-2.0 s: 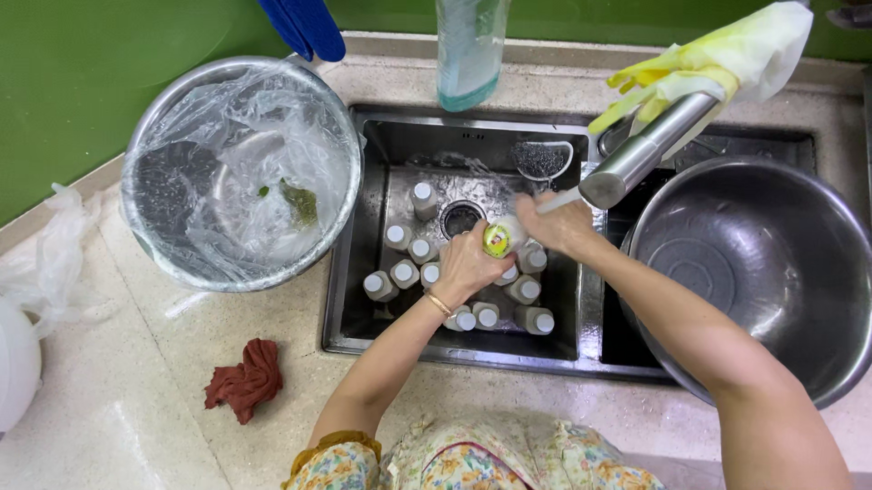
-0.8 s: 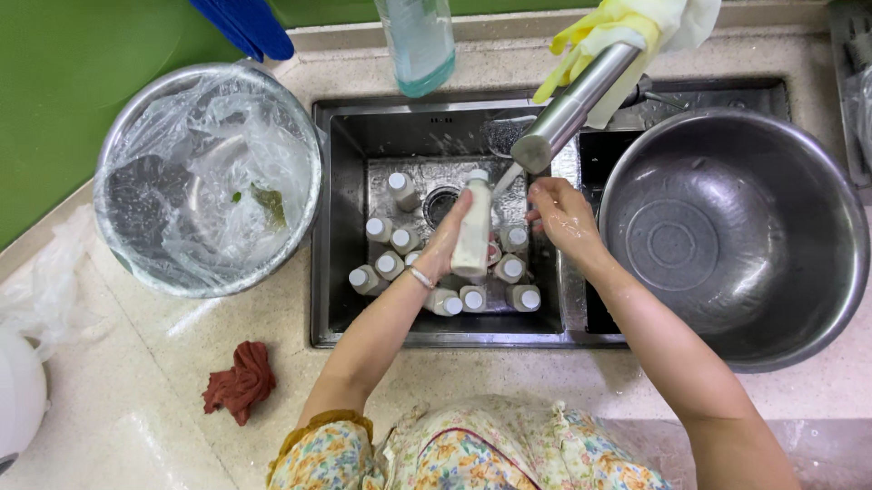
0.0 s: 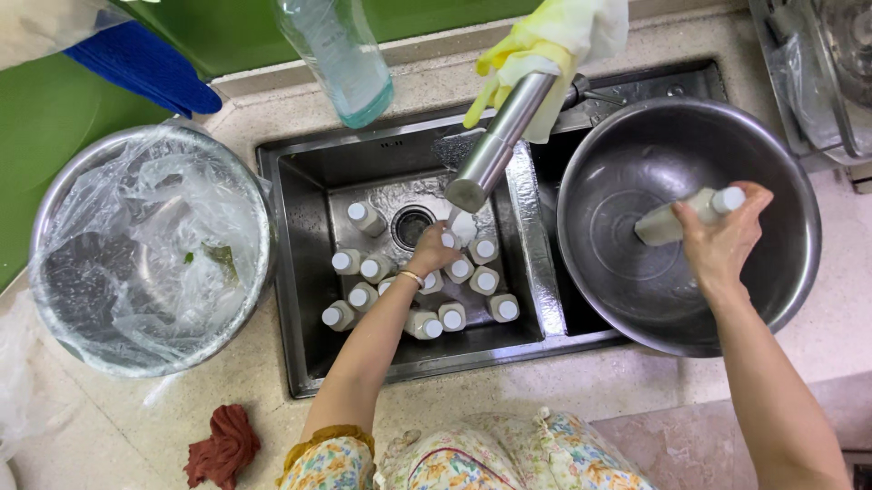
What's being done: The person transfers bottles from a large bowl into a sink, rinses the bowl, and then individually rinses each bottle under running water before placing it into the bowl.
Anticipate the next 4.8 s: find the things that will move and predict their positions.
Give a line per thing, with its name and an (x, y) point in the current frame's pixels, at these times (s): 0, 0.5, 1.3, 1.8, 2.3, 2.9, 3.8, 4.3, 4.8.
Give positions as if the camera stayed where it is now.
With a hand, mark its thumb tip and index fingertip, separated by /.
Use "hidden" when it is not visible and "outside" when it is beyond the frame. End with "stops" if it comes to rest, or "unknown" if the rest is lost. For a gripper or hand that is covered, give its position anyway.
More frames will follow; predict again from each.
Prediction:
white-capped drink bottle: (447, 246) (450, 228) (442, 287) (444, 279) (446, 258) (668, 218) (655, 247) stops
white-capped drink bottle: (481, 249) (481, 249) (481, 249) (481, 249) (481, 249) (485, 244) (413, 256) (419, 261) (457, 248)
left hand: (460, 253)/(444, 218) (461, 245)/(446, 197) (475, 279)/(462, 246) (471, 280)/(454, 248) (451, 221)/(464, 247) (484, 259)/(478, 210) (436, 246)/(432, 222) (463, 260)/(437, 230) (479, 260)/(460, 229)
right hand: (675, 206)/(736, 188) (444, 244)/(443, 211) (459, 228)/(468, 238) (455, 225)/(470, 240) (500, 222)/(497, 230) (687, 203)/(713, 194) (437, 219)/(447, 208) (454, 212)/(462, 222) (466, 212)/(471, 229)

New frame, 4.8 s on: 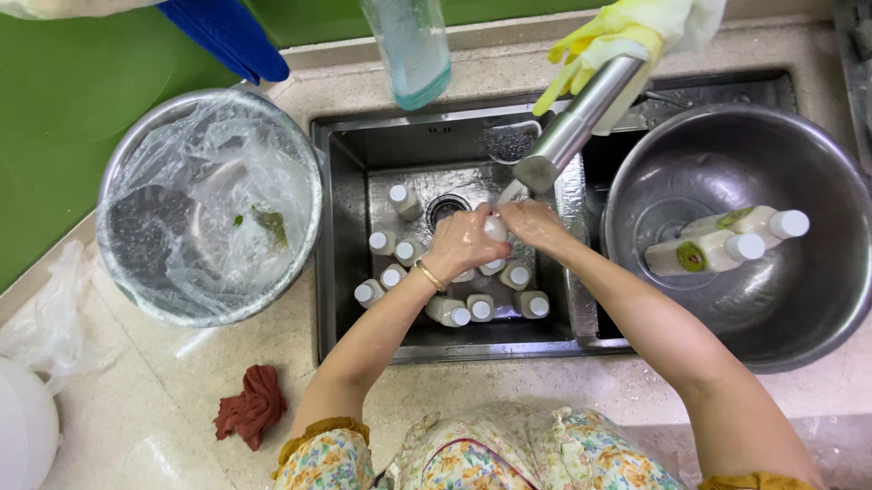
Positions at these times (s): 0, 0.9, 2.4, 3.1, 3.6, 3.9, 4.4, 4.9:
white-capped drink bottle: (488, 237) (714, 199) (699, 203) stops
white-capped drink bottle: (405, 203) (396, 202) (465, 240) (517, 244) (691, 215) (659, 235) stops
white-capped drink bottle: (490, 264) (490, 264) (490, 264) (490, 264) (490, 264) (489, 260) (472, 245) (467, 253)
left hand: (509, 249)/(492, 218) (412, 207)/(386, 185) (480, 254)/(469, 218) (521, 205)/(540, 222) (486, 268)/(486, 221) (484, 271)/(490, 244) (478, 244)/(476, 215) (483, 273)/(469, 244)
right hand: (499, 201)/(502, 219) (701, 177)/(745, 174) (487, 191)/(497, 208) (555, 204)/(565, 186) (671, 219)/(737, 188) (658, 238)/(709, 215) (469, 208)/(470, 190) (484, 215)/(497, 229)

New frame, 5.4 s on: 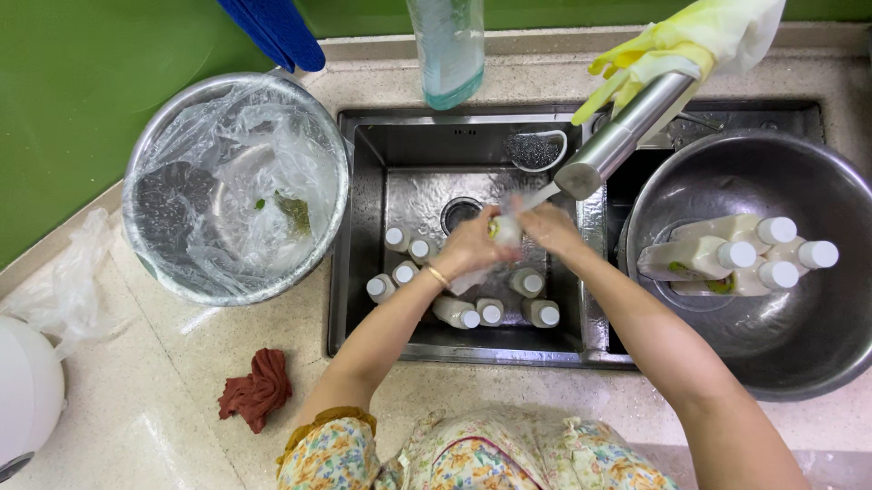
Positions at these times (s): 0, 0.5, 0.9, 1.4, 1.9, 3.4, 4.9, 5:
white-capped drink bottle: (486, 252) (516, 272) (746, 268) (753, 274) (744, 292) stops
white-capped drink bottle: (474, 270) (474, 270) (474, 270) (478, 252) (479, 256) (490, 244) (693, 258) (707, 271)
white-capped drink bottle: (526, 280) (526, 280) (526, 280) (526, 280) (526, 280) (526, 280) (522, 262) (520, 255)
left hand: (516, 254)/(493, 215) (533, 229)/(529, 240) (509, 286)/(496, 235) (493, 266)/(490, 235) (491, 244)/(510, 231) (513, 253)/(496, 215) (526, 274)/(525, 239) (527, 264)/(530, 231)
right hand: (507, 207)/(512, 213) (534, 205)/(548, 201) (746, 265)/(785, 252) (688, 246)/(713, 230) (493, 214)/(518, 210) (509, 196)/(515, 218) (653, 244)/(680, 220) (576, 236)/(585, 213)

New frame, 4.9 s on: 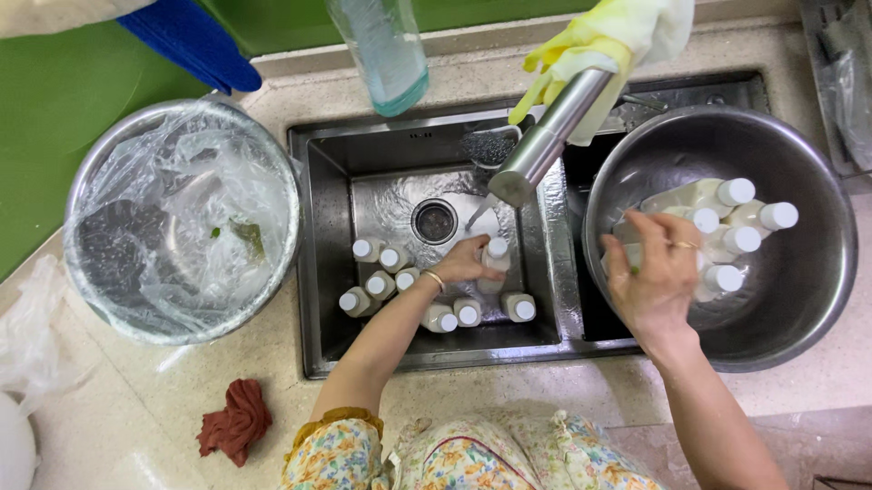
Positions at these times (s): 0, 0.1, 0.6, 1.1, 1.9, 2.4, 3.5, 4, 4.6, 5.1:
white-capped drink bottle: (638, 255) (653, 266) stops
white-capped drink bottle: (493, 264) (489, 258) (442, 277) (445, 278) (474, 254) (688, 221) (651, 234) stops
white-capped drink bottle: (518, 306) (518, 306) (518, 306) (518, 306) (518, 306) (518, 306) (454, 276) (458, 273) (497, 274) (698, 267)
left hand: (498, 276)/(494, 242) (495, 268)/(497, 233) (474, 257)/(480, 255) (481, 268)/(476, 245) (487, 222)/(491, 231) (520, 316)/(517, 261) (483, 264)/(483, 252) (489, 269)/(480, 239) (534, 271)/(514, 232) (430, 271)/(418, 237)
right hand: (606, 240)/(628, 215) (533, 239)/(540, 214) (462, 219)/(467, 220) (467, 216)/(476, 227) (476, 213)/(491, 198) (711, 214)/(757, 188) (469, 213)/(471, 219) (475, 212)/(489, 232) (520, 223)/(535, 207) (719, 257)/(752, 245)

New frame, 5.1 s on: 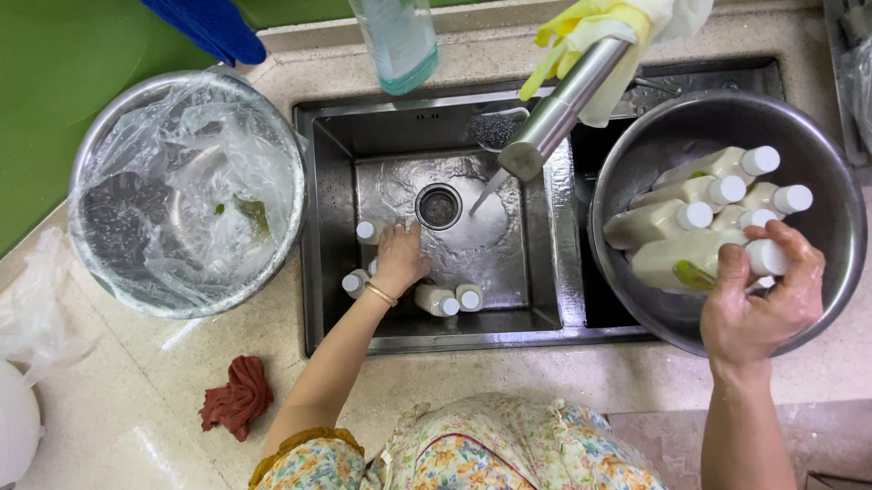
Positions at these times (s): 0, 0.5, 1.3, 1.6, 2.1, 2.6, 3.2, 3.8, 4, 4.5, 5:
white-capped drink bottle: (702, 261) (671, 275) stops
white-capped drink bottle: (406, 265) (414, 268) (457, 255) (456, 253) (446, 261) (444, 262) (477, 235) (610, 226) (702, 229) (655, 242) (655, 242)
white-capped drink bottle: (397, 245) (397, 245) (397, 245) (397, 245) (397, 245) (397, 245) (397, 245) (397, 245) (401, 241) (394, 244) (479, 240)
left hand: (428, 259)/(417, 224) (419, 264)/(417, 257) (481, 246)/(482, 227) (481, 252)/(466, 234) (475, 251)/(468, 236) (473, 242)/(471, 225) (477, 200)/(485, 201) (533, 254)/(512, 180) (440, 248)/(420, 212) (409, 249)/(406, 227) (483, 238)/(481, 221)
right hand: (724, 252)/(759, 240) (551, 231)/(563, 212) (469, 198)/(487, 200) (475, 203)/(489, 211) (466, 199)/(475, 204) (464, 196)/(477, 209) (484, 195)/(488, 187) (640, 225)/(684, 193) (722, 235)/(778, 214) (578, 228)/(589, 203) (467, 210)/(474, 191)

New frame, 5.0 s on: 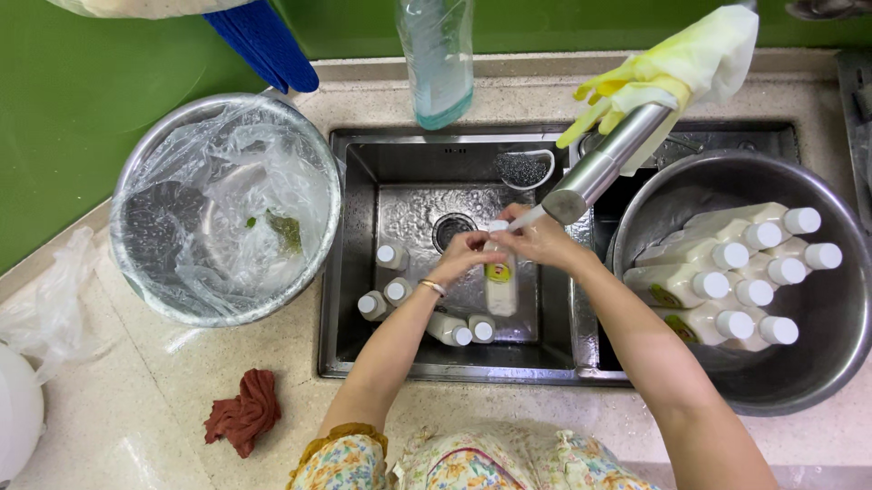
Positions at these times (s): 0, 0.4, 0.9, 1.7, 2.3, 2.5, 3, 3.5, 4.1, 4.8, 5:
white-capped drink bottle: (500, 269) (468, 283) (477, 263) (485, 263) (663, 276) outside (787, 307) stops
white-capped drink bottle: (392, 256) (392, 256) (392, 256) (392, 256) (392, 256) (392, 250) (397, 258) (513, 271) (501, 256) (491, 257) (483, 270)
left hand: (504, 268)/(502, 251) (511, 271)/(509, 247) (500, 273)/(493, 241) (477, 212)/(496, 238) (521, 248)/(498, 208) (428, 247)/(400, 209) (413, 263)/(400, 239) (500, 270)/(491, 225) (504, 278)/(490, 251) (487, 268)/(483, 237) (508, 280)/(495, 246)
right hand: (492, 240)/(499, 223) (500, 235)/(501, 241) (496, 229)/(508, 249) (516, 238)/(513, 234) (705, 277)/(739, 249) outside (821, 271)/(854, 270) (487, 245)/(490, 226) (505, 225)/(520, 234) stops

